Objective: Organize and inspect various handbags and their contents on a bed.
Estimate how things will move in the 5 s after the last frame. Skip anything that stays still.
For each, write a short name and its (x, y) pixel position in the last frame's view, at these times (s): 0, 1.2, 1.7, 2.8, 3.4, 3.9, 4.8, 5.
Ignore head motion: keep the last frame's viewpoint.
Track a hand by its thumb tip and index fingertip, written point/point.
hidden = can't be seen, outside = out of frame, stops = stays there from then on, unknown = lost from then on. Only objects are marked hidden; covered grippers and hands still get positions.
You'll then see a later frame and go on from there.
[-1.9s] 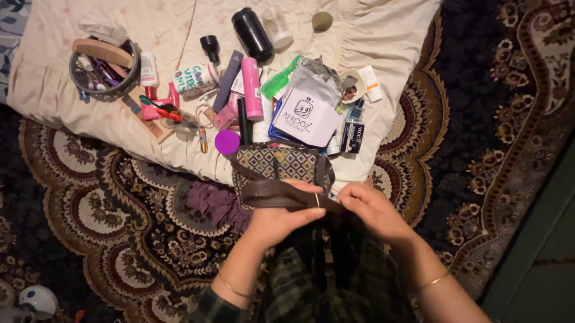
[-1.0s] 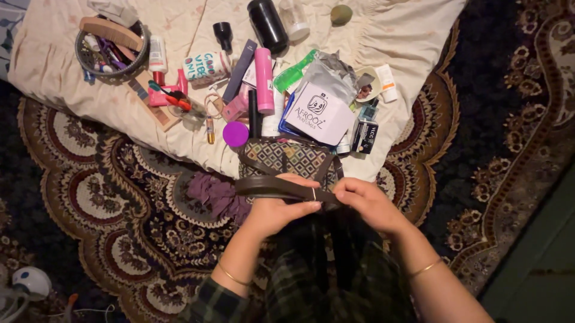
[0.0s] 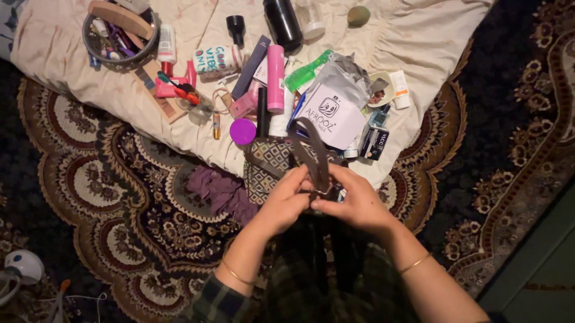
patterned handbag with brown strap: (286, 168) (300, 255) (379, 302) outside (389, 303) (388, 278) (379, 235) (382, 232)
left hand: (313, 196)/(322, 174) (319, 300)/(325, 246) (157, 276)/(178, 252) outside outside (396, 303)/(386, 265) (393, 287)/(389, 253) (391, 279)/(386, 244)
right hand: (315, 206)/(317, 166) (341, 241)/(342, 216) (460, 270)/(451, 230) (419, 269)/(432, 247) (395, 279)/(386, 260) (411, 265)/(405, 250) (398, 248)/(395, 246) (404, 246)/(400, 243)

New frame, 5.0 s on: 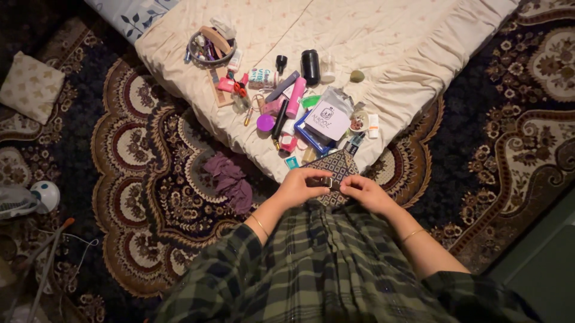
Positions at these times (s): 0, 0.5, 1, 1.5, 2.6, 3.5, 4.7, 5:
patterned handbag with brown strap: (331, 173) (324, 172) (321, 165) (322, 168) (327, 166) stops
left hand: (328, 193)/(330, 176) (325, 199)/(328, 185) (311, 182)/(314, 170) (314, 186)/(320, 176) (323, 178)/(327, 168) (318, 187)/(321, 178) (323, 189)/(324, 178) (318, 187)/(322, 177)
right hand: (342, 189)/(341, 191) (336, 191)/(335, 194) (330, 187)/(330, 187) (335, 193)/(333, 193) (334, 183)/(333, 189) (328, 189)/(327, 188) (328, 191)/(329, 179) (331, 191)/(335, 178)

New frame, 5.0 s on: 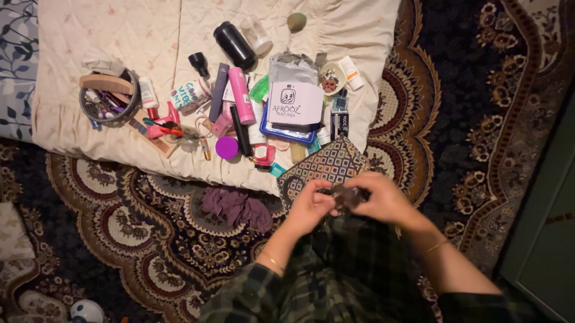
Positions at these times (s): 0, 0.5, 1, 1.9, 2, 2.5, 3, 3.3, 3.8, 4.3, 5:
patterned handbag with brown strap: (324, 172) (327, 172) (323, 177) (326, 170) (327, 167) (322, 166) (326, 171) (311, 163) (300, 157) (304, 159) (307, 158)
left hand: (332, 204)/(330, 187) (331, 211)/(334, 179) (344, 211)/(344, 199) (321, 185)/(319, 170) (323, 183)/(321, 167) (345, 184)/(341, 171) (320, 173)/(313, 162) (304, 166)/(294, 156) (317, 160)/(306, 154) (335, 171)/(332, 163) (344, 170)/(340, 169)
right hand: (350, 207)/(346, 188) (348, 209)/(343, 191) (358, 204)/(358, 200) (349, 187)/(351, 158) (344, 178)/(338, 161) (353, 173)/(351, 173) (337, 160)/(337, 161) (308, 145)/(314, 146) (319, 149)/(319, 145) (341, 166)/(349, 169) (349, 151)/(351, 148)

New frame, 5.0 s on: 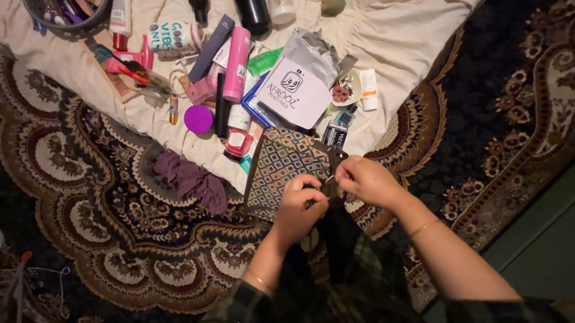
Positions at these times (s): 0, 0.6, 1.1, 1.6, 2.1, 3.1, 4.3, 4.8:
left hand: (328, 205)/(323, 201) (337, 183)/(335, 170) (334, 164)/(330, 165) (299, 201)/(295, 224) (305, 264)/(296, 269) (250, 260)/(251, 273) unknown
right hand: (340, 182)/(343, 178) (344, 155)/(344, 156) (346, 167)/(338, 143) (335, 160)/(333, 150) (352, 160)/(343, 142) (350, 154)/(345, 154) outside unknown

